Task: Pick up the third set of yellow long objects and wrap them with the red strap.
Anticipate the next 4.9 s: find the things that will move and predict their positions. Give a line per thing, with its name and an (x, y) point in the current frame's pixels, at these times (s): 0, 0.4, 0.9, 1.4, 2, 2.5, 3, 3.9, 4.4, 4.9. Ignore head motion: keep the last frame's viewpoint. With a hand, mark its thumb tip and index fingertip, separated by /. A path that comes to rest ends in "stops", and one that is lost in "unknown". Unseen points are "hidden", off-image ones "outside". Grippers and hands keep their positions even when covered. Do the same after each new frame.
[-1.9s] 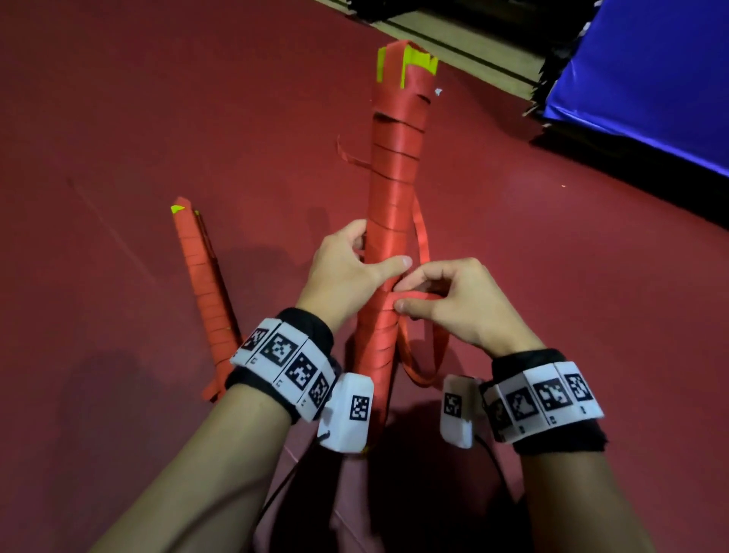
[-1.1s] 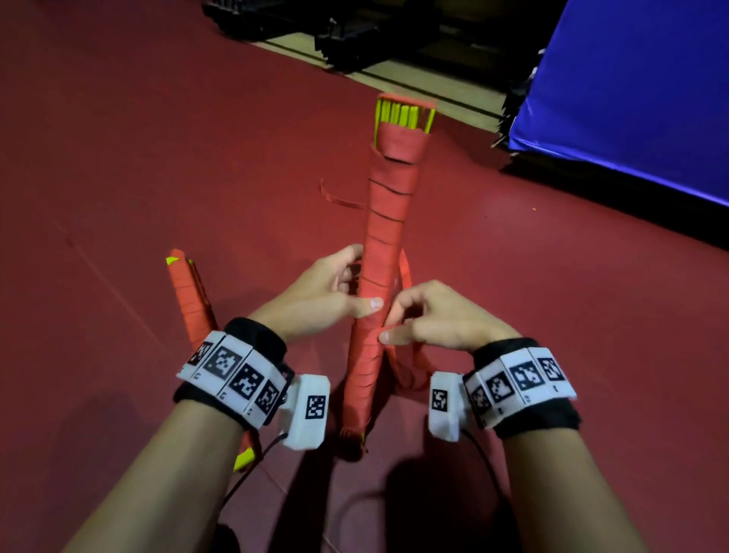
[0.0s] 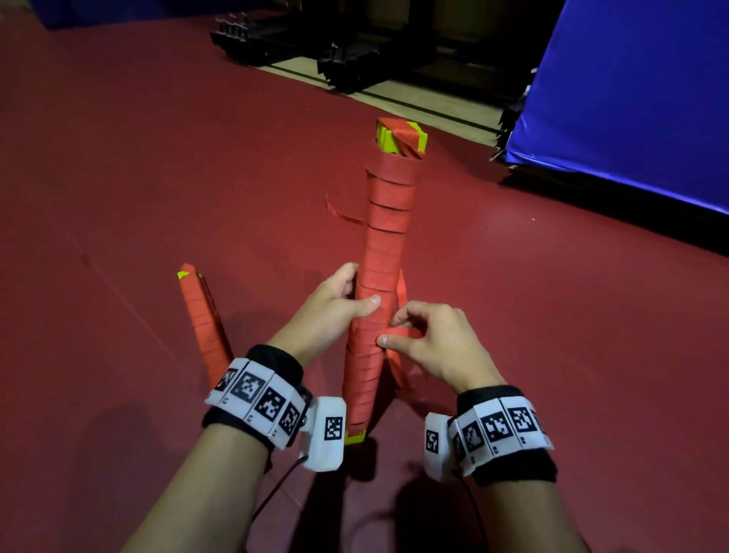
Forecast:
bundle of yellow strips wrapped in red: (378, 279) (374, 278) (375, 279) (382, 285) (380, 286) (366, 284) (361, 282) (351, 282) (338, 280) (356, 269)
red strap: (399, 336) (399, 330) (394, 334) (402, 331) (392, 335) (386, 331) (383, 326) (375, 324) (376, 327) (388, 323)
left hand: (384, 301)/(382, 278) (395, 303)/(380, 280) (399, 302)/(369, 286) (390, 308)/(380, 290) (374, 306)/(366, 278) (373, 305)/(369, 287) (363, 303)/(366, 288) (356, 301)/(348, 288) (362, 297)/(340, 279) (366, 303)/(360, 270)
right hand: (377, 341)/(390, 328) (382, 333)/(385, 321) (370, 339)/(374, 316) (387, 343)/(392, 339) (373, 338)/(376, 332) (370, 334)/(372, 324) (362, 335)/(372, 311) (349, 333)/(357, 303) (363, 331)/(360, 315) (369, 322)/(366, 298)

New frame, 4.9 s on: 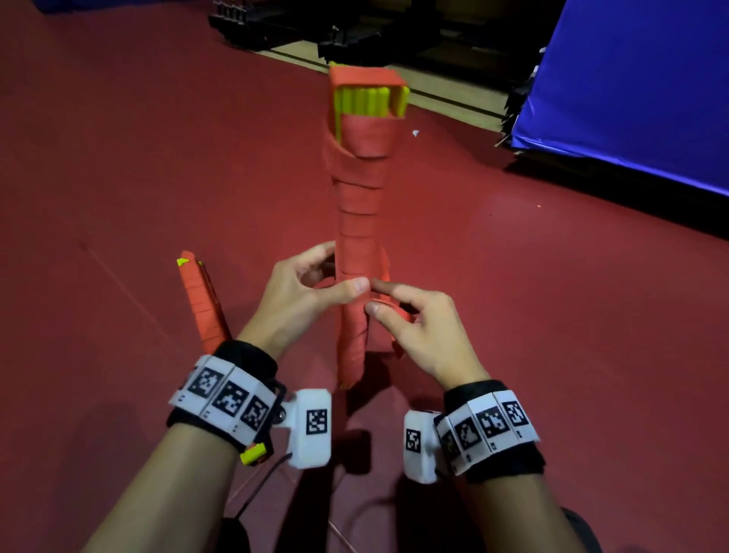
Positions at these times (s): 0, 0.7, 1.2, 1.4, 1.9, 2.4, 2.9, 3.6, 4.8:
bundle of yellow strips wrapped in red: (358, 251) (367, 252) (386, 249) (388, 245) (367, 244) (385, 249) (381, 248) (385, 251) (347, 238)
red strap: (391, 308) (403, 307) (414, 307) (413, 301) (408, 297) (410, 303) (406, 300) (408, 299) (385, 287)
left hand: (369, 286)/(362, 252) (374, 281)/(366, 260) (376, 265)/(381, 256) (384, 259)/(377, 236) (394, 266)/(366, 257) (394, 283)/(372, 258) (381, 271)/(371, 242) (381, 272)/(371, 247) (362, 255)/(341, 237)
right hand: (371, 306)/(368, 282) (375, 310)/(386, 283) (388, 308)/(400, 286) (386, 301)/(397, 273) (388, 297)/(390, 293) (383, 308)/(405, 282) (386, 307)/(392, 301) (378, 300)/(392, 271) (373, 291)/(372, 272)

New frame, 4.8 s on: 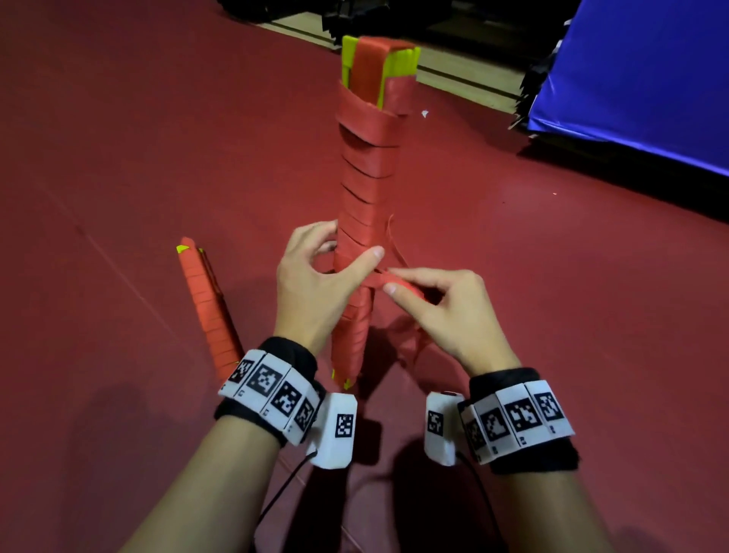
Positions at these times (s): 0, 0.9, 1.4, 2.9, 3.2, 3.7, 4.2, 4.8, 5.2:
bundle of yellow strips wrapped in red: (360, 230) (376, 248) (382, 257) (379, 265) (366, 265) (369, 264) (368, 261) (384, 268) (392, 265)
red strap: (401, 284) (417, 288) (426, 291) (430, 293) (424, 294) (425, 296) (410, 295) (428, 296) (432, 297)
left hand: (377, 249)/(354, 229) (373, 267)/(372, 241) (397, 284)/(394, 256) (382, 272)/(384, 265) (371, 268)/(369, 254) (391, 267)/(359, 260) (359, 258)/(352, 251) (390, 287)/(380, 262) (388, 274)/(387, 259)
right hand: (387, 288)/(387, 268) (393, 282)/(389, 250) (404, 287)/(403, 275) (406, 289)/(405, 283) (402, 293)/(403, 282) (398, 288)/(400, 292) (384, 291)/(389, 295) (399, 293)/(400, 292) (401, 297)/(410, 289)

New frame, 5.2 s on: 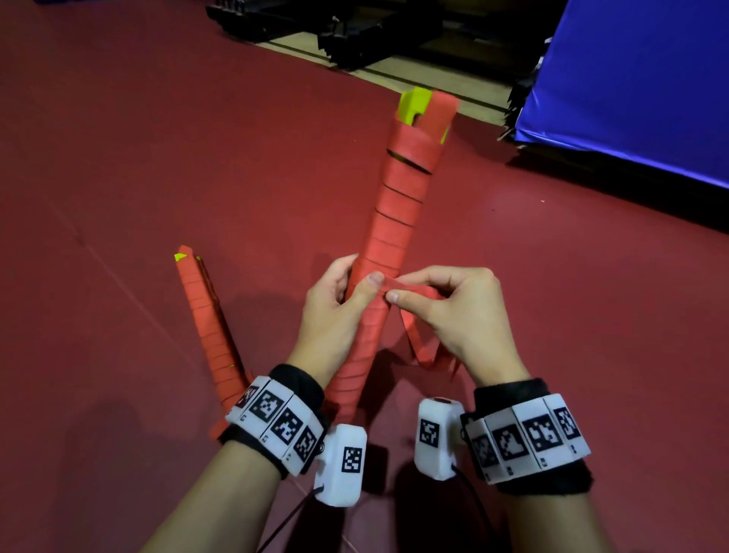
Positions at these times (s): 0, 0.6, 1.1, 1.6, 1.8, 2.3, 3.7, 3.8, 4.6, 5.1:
bundle of yellow strips wrapped in red: (378, 265) (354, 267) (371, 267) (369, 267) (372, 267) (370, 266) (360, 262) (365, 265) (366, 259) (367, 248)
red strap: (415, 293) (408, 292) (419, 284) (413, 288) (410, 287) (419, 292) (416, 284) (418, 285) (411, 281) (412, 266)
left hand: (375, 273)/(374, 260) (351, 268)/(356, 263) (359, 267)/(370, 269) (376, 284)/(354, 252) (378, 291)/(361, 259) (378, 283)/(374, 270) (349, 278)/(352, 263) (351, 281)/(355, 266) (372, 275)/(349, 235) (362, 261)/(353, 234)
right hand: (386, 293)/(394, 285) (381, 298)/(391, 290) (396, 283)/(407, 286) (384, 286)/(397, 287) (394, 293)/(394, 289) (389, 287)/(394, 284) (396, 284)/(397, 280) (396, 284)/(400, 280) (389, 280)/(392, 275) (386, 267)/(393, 263)

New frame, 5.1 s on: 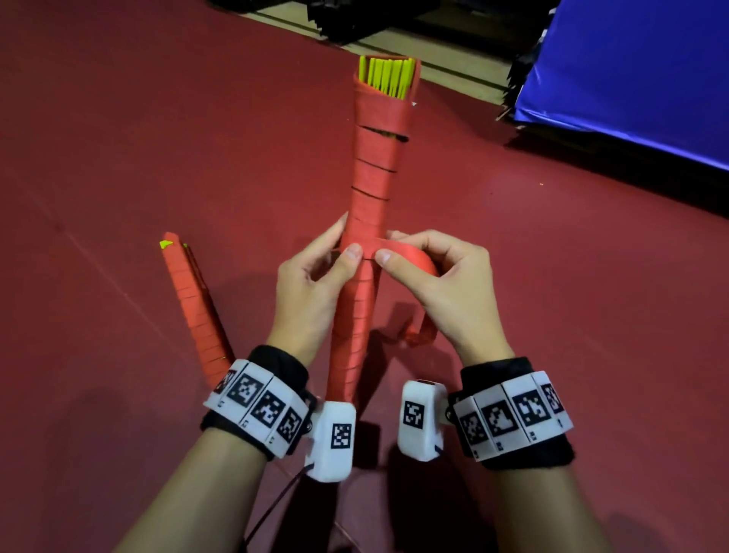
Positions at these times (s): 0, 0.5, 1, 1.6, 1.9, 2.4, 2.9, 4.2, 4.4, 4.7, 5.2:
bundle of yellow strips wrapped in red: (363, 237) (369, 240) (364, 238) (366, 243) (364, 241) (368, 242) (373, 257) (365, 256) (370, 258) stops
red strap: (412, 257) (413, 259) (415, 264) (410, 265) (402, 263) (410, 267) (415, 272) (421, 264) (419, 267) (422, 264) (429, 263)
left hand: (358, 251)/(348, 221) (369, 253)/(371, 235) (353, 248)/(357, 232) (368, 263)/(340, 228) (351, 257)/(338, 227) (353, 251)/(369, 244) (359, 255)/(376, 256) (377, 261)/(350, 236) (371, 261)/(357, 239) (368, 257)/(364, 248) (362, 251)/(359, 244)
right hand: (384, 258)/(391, 253) (380, 254)/(391, 252) (387, 257)/(398, 253) (383, 254)/(393, 252) (387, 264)/(386, 249) (379, 267)/(408, 250) (382, 266)/(396, 255) (395, 265)/(402, 255) (391, 265)/(399, 261) (388, 259)/(400, 259) (400, 261)/(406, 260)

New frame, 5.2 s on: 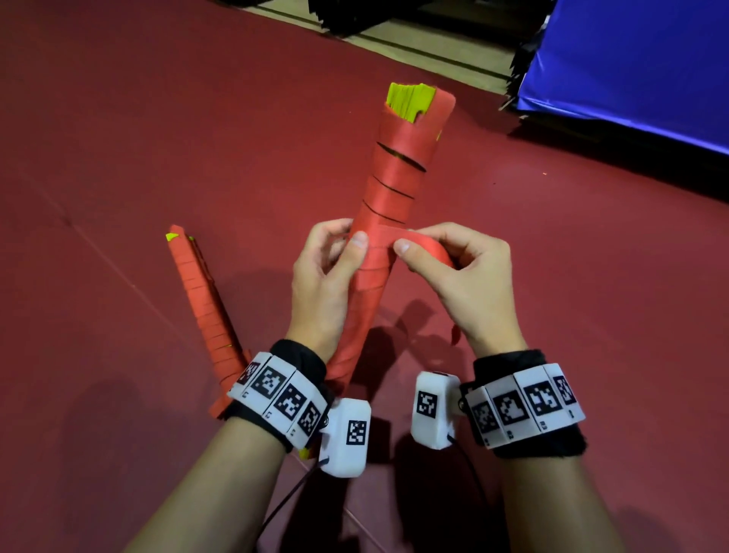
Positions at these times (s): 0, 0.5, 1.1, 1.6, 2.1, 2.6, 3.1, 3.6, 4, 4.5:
bundle of yellow strips wrapped in red: (375, 242) (373, 240) (369, 238) (380, 237) (373, 228) (372, 225) (369, 233) (381, 237) (369, 232) (377, 234)
red strap: (427, 245) (417, 243) (425, 248) (447, 241) (432, 242) (437, 228) (427, 229) (433, 222) (433, 224) (441, 220)
left hand: (361, 234)/(358, 228) (355, 235)/(356, 232) (364, 239)/(347, 217) (390, 239)/(372, 223) (355, 220)/(351, 203) (388, 219)/(355, 190) (373, 227)/(357, 203) (372, 224)/(368, 205) (359, 219)/(361, 209) (383, 216)/(372, 207)
right hand: (398, 243)/(405, 242) (403, 243)/(407, 240) (394, 241)/(400, 240) (417, 236)/(428, 229) (397, 237)/(407, 224) (404, 222)/(411, 215) (396, 227)/(400, 218) (396, 221)/(415, 213) (399, 220)/(404, 208) (410, 219)/(418, 206)

